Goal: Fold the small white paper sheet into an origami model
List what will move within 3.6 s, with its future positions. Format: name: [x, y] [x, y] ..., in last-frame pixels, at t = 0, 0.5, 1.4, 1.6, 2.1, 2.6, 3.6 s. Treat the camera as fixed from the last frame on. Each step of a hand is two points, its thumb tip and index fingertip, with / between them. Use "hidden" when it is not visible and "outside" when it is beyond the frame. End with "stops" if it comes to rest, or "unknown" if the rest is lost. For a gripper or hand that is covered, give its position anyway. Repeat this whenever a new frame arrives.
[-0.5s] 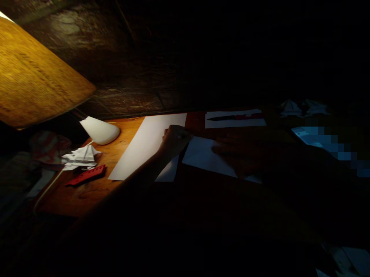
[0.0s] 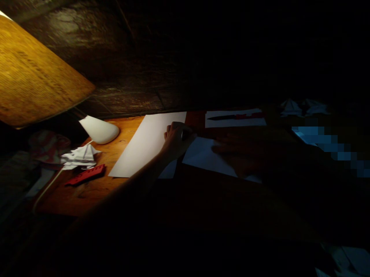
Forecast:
left hand: [193, 137]/[191, 134] [216, 168]/[217, 141] [217, 168]/[216, 140] [216, 168]/[215, 139] [215, 167]/[217, 139] [214, 167]/[217, 139] [217, 173]/[220, 140]

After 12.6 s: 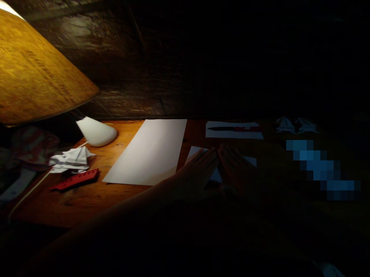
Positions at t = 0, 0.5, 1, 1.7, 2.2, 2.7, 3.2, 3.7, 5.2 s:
small white paper sheet: [219, 168] [219, 167] [219, 166] [221, 168] [220, 166] [219, 168] [223, 156] [217, 179] [216, 202]
left hand: [222, 191]/[222, 157] [218, 186]/[218, 153] [216, 184]/[208, 150] [215, 179]/[202, 146] [194, 143]/[196, 142] [184, 137]/[186, 140] [177, 129]/[182, 133] [206, 151]/[205, 157] [206, 152]/[204, 164]
right hand: [217, 182]/[218, 151] [218, 180]/[224, 152] [229, 175]/[239, 151] [229, 180]/[255, 149] unknown

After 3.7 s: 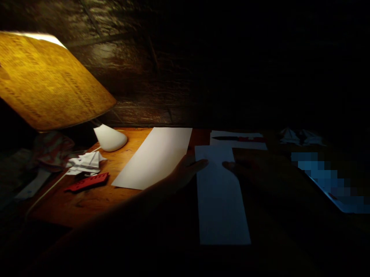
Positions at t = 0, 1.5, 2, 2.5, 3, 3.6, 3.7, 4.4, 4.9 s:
small white paper sheet: [220, 189] [219, 212] [215, 217] [226, 211] [221, 194] [228, 172] [230, 175] [232, 181] [230, 181]
left hand: [209, 160]/[209, 165] [210, 161]/[208, 172] [205, 161]/[202, 171] unknown
right hand: [225, 163]/[218, 164] [224, 166]/[228, 176] [228, 157]/[234, 175] [226, 160]/[228, 171] [221, 173]/[220, 178] [235, 158]/[233, 163] [235, 160]/[233, 163] [237, 172]/[235, 158] [249, 177]/[251, 167]

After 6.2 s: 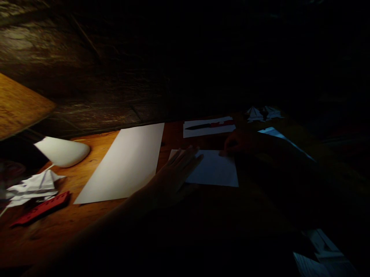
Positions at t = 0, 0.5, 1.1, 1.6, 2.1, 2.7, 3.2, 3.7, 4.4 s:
left hand: [197, 185]/[206, 158] [203, 200]/[212, 168] [202, 200]/[212, 169] [203, 200]/[212, 168] [201, 194]/[204, 162] [198, 194]/[195, 156] [199, 193]/[196, 157] [196, 191]/[197, 156] [197, 186]/[196, 158]
right hand: [220, 156]/[227, 157] [222, 157]/[226, 156] [223, 156]/[226, 154] [226, 154]/[225, 149] [196, 173]/[195, 147] [189, 199]/[193, 155] [193, 187]/[201, 151] [188, 191]/[193, 154] [187, 184]/[199, 155]

